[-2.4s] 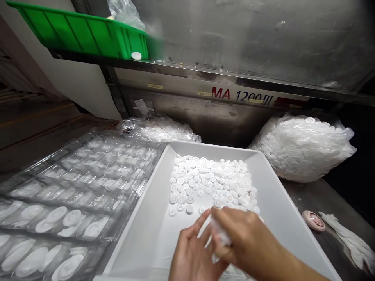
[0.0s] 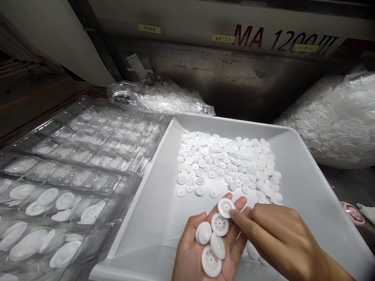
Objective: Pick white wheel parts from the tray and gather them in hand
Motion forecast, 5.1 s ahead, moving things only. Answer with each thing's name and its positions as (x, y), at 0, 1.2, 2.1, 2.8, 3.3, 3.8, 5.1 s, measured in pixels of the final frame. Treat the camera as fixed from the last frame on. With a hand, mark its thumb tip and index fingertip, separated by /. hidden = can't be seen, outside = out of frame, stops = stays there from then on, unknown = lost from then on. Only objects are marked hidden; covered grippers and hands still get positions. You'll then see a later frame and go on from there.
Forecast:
handful of white plastic wheels: (214, 237) (212, 234) (210, 241) (213, 242) (212, 232) (208, 229) (208, 230)
small bunch of white plastic wheels: hidden hidden (274, 217) (257, 230) (261, 226) (264, 223) hidden
left hand: (210, 213)/(232, 195) (205, 213)/(225, 194) (205, 212)/(225, 192) (209, 213)/(231, 196) (203, 210)/(223, 190) (197, 209)/(217, 189) (198, 207)/(213, 191)
right hand: (246, 227)/(230, 213) (246, 229)/(244, 233) (269, 198)/(256, 205) (246, 240)/(228, 220) unknown

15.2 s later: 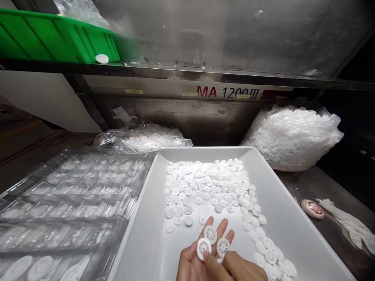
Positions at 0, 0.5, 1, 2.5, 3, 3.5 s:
handful of white plastic wheels: hidden (215, 251) (214, 251) (237, 257) (244, 256) (247, 258)

